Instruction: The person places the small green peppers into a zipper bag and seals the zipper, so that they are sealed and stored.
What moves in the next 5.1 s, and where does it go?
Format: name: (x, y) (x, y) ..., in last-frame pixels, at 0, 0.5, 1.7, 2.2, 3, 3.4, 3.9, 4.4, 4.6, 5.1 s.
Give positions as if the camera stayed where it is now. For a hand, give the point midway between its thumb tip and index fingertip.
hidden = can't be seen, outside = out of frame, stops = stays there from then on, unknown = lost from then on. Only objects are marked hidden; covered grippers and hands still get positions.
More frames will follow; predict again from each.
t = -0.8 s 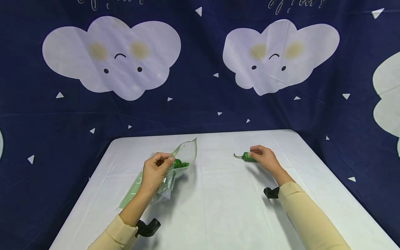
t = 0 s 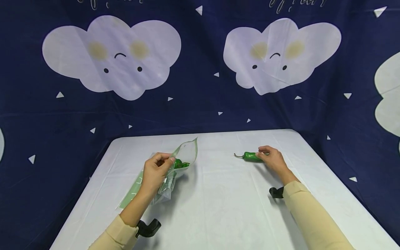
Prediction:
small green pepper: (256, 157) (257, 157) (257, 156) (256, 156) (257, 157) (257, 156) (255, 155) (252, 153) (250, 152) (246, 149)
right hand: (259, 151) (261, 151) (263, 155) (263, 157) (263, 159) (263, 157) (261, 155) (257, 153) (256, 151) (254, 149)

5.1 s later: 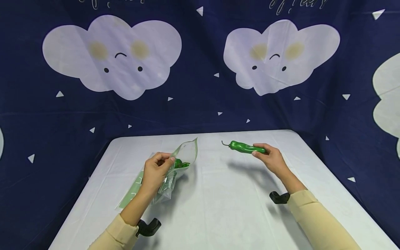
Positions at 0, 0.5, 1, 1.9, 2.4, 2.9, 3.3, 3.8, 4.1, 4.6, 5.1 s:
small green pepper: (247, 148) (243, 147) (237, 147) (227, 152) (218, 154) (209, 154) (204, 155) (197, 155) (194, 156) (190, 155) (187, 156)
right hand: (254, 149) (250, 147) (245, 147) (235, 152) (225, 154) (216, 154) (211, 154) (204, 154) (200, 154) (195, 154) (191, 153)

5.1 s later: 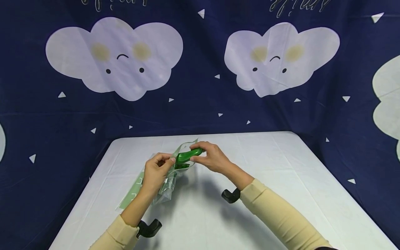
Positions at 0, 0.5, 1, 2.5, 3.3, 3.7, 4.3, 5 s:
small green pepper: (188, 156) (185, 157) (182, 165) (190, 170) (198, 188) stops
clear zipper bag with green dinosaur print: (161, 177) (161, 177) (160, 177) (164, 179) (172, 189) stops
left hand: (175, 158) (174, 158) (173, 158) (186, 168) (190, 177) (190, 187) (191, 202) (191, 210)
right hand: (191, 154) (187, 154) (189, 153) (213, 156) (218, 160) (220, 168) (219, 182) (218, 186)

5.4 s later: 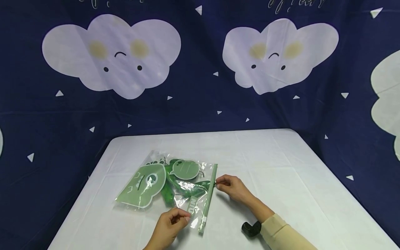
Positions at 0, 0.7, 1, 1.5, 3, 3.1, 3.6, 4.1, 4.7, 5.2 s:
left hand: (191, 218) (192, 233) (192, 237) (195, 240) (198, 227) (198, 227) (199, 226) (199, 224) stops
right hand: (216, 185) (212, 185) (216, 187) (215, 205) (204, 221) (203, 222) (203, 219) (205, 210) (206, 201) (207, 191)

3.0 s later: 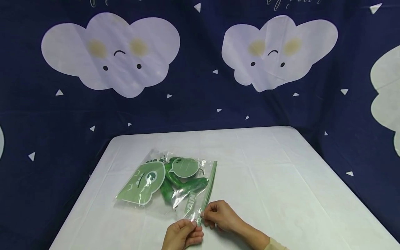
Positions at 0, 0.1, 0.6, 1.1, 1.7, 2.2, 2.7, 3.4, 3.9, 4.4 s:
right hand: (203, 219) (203, 219) (203, 216) (205, 208) (206, 198) (207, 188) (208, 178) (207, 164) (208, 157) (208, 155)

